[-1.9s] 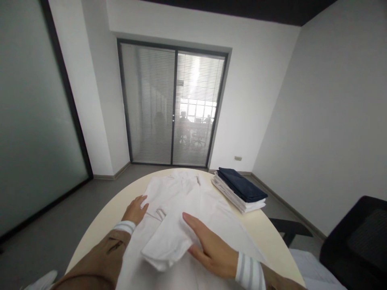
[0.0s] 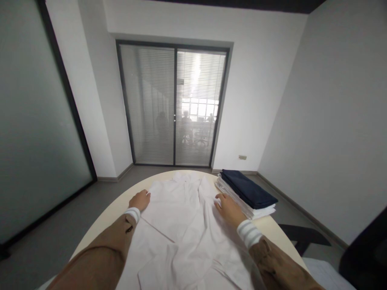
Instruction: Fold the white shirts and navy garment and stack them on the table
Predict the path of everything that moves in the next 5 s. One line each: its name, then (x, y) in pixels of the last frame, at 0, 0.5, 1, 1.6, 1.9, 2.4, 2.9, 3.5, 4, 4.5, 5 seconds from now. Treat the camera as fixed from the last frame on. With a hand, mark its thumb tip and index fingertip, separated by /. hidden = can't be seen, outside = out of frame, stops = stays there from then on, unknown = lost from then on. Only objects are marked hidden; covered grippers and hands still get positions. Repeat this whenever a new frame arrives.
white button-up shirt: (186, 231) (186, 230) (189, 240) (189, 241) (189, 242) (187, 241) (184, 239) (184, 240) (179, 234) (180, 225) (179, 223)
left hand: (149, 193)/(148, 195) (155, 194)/(154, 190) (173, 230)/(171, 232) (164, 245)/(159, 242) (155, 251)/(158, 235) (144, 218)/(141, 215) (136, 207)/(136, 204) (185, 241)/(182, 221) (190, 234)/(191, 218) stops
right hand: (217, 203)/(216, 200) (218, 203)/(219, 204) (224, 206)/(225, 205) (225, 207)/(223, 203) (227, 206)/(225, 202) (218, 209)/(219, 202) (209, 216)/(213, 203) (205, 223)/(209, 207) (202, 205)/(205, 196) (199, 190)/(206, 186) (207, 184)/(207, 182)

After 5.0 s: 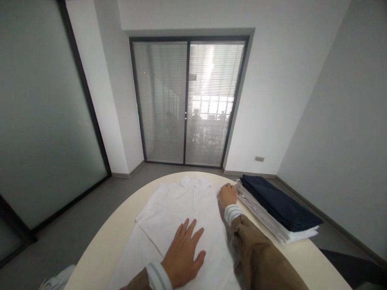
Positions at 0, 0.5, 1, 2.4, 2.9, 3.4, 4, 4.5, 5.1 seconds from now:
white button-up shirt: (190, 234) (192, 234) (192, 237) (206, 271) (206, 268) (206, 270) (206, 267) (206, 268) (203, 262)
left hand: (203, 255)/(204, 231) (205, 257)/(207, 233) (206, 251)/(206, 228) (168, 266)/(163, 269) (184, 245)/(183, 245) (188, 230)/(185, 238) (196, 233)/(199, 225) (200, 255)/(201, 233) (183, 248)/(184, 231)
right hand: (224, 191)/(224, 189) (214, 194)/(221, 186) (210, 198)/(218, 190) (239, 242)/(247, 252) (239, 243)/(245, 249) (237, 240)/(243, 245) (240, 241)/(242, 241) (231, 248)/(233, 230) (228, 247)/(233, 227)

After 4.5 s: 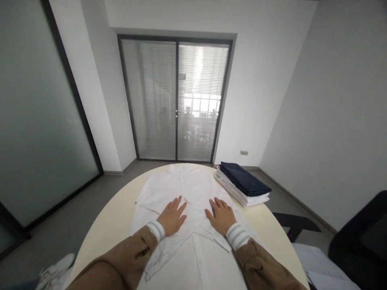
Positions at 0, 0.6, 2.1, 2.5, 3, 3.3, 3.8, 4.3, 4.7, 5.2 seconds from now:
white button-up shirt: (189, 225) (188, 222) (191, 220) (190, 218) (195, 219) (195, 219) (195, 222) (195, 222) (198, 227) (198, 227)
left hand: (185, 216)/(186, 204) (172, 214)/(173, 204) (160, 188)/(165, 179) (156, 184)/(159, 178) (177, 188)/(177, 183) (171, 196)/(170, 195) (170, 227)/(177, 223) (178, 235)/(180, 237) (185, 243)/(191, 230) (194, 235)/(199, 214)
right hand: (207, 210)/(210, 200) (206, 210)/(211, 199) (162, 213)/(165, 197) (163, 219)/(158, 206) (176, 192)/(175, 187) (172, 200)/(176, 189) (180, 199)/(182, 186) (205, 205)/(205, 194) (211, 210)/(211, 202) (238, 211)/(240, 211)

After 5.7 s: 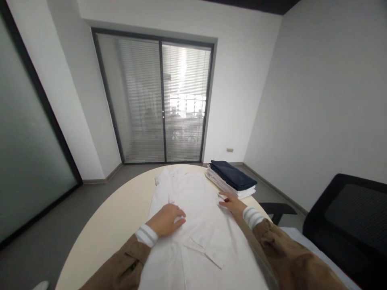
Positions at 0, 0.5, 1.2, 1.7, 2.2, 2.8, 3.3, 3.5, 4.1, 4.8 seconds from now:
white button-up shirt: (190, 226) (189, 225) (182, 224) (182, 228) (182, 231) (181, 235) (183, 233) stops
left hand: (185, 221)/(186, 218) (186, 219)/(186, 205) (183, 208)/(181, 195) (183, 209)/(184, 202) (182, 209)/(182, 201) (182, 213)/(181, 201) (171, 205)/(170, 203) (173, 201)/(173, 198) (172, 209)/(179, 207) (177, 201)/(179, 202)
right hand: (220, 203)/(220, 195) (213, 191)/(215, 192) (184, 202)/(184, 198) (205, 254)/(212, 242) unknown

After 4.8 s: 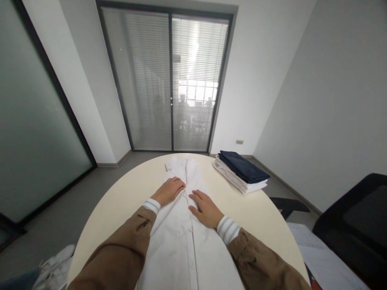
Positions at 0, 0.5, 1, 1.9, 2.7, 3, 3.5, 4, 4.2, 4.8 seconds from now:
white button-up shirt: (189, 218) (188, 220) (190, 223) (191, 229) (194, 226) (194, 225) (194, 224) (195, 222) (194, 221) (193, 216)
left hand: (183, 188)/(186, 190) (184, 192)/(186, 188) (180, 194)/(185, 186) (180, 209)/(182, 197) (181, 212)/(181, 200) (185, 224)/(183, 200) (187, 244)/(196, 215) (192, 258)/(198, 216) (190, 260)/(198, 220) (177, 189)/(178, 182)
right hand: (190, 208)/(189, 196) (182, 226)/(173, 221) (190, 227)/(181, 225) (186, 246)/(182, 240) (189, 242)/(185, 236) (189, 253)/(186, 245) (201, 279)/(188, 265) (197, 216)/(188, 204) (198, 221)/(188, 207) (196, 227)/(189, 213)

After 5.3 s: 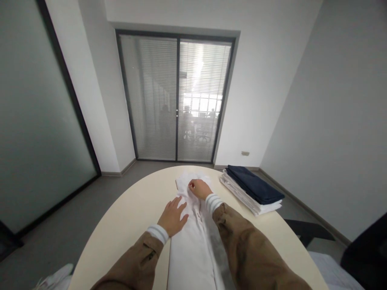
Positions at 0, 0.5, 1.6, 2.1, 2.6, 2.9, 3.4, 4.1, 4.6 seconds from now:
white button-up shirt: (196, 227) (196, 223) (198, 223) (198, 222) (199, 218) (200, 220) (209, 255) (205, 247) (211, 255)
left hand: (186, 215)/(187, 204) (187, 216)/(187, 204) (187, 214)/(188, 201) (187, 214)/(189, 202) (180, 195)/(180, 190) (182, 191)/(179, 186) (183, 217)/(183, 209) (175, 196)/(178, 193) (184, 225)/(186, 219)
right hand: (190, 187)/(189, 187) (185, 178)/(184, 177) (203, 181)/(203, 178) (206, 175)/(208, 172) (204, 177)/(204, 175) (211, 183)/(215, 181) (232, 226)/(227, 220) (218, 213)/(217, 209) (227, 225)/(233, 225)

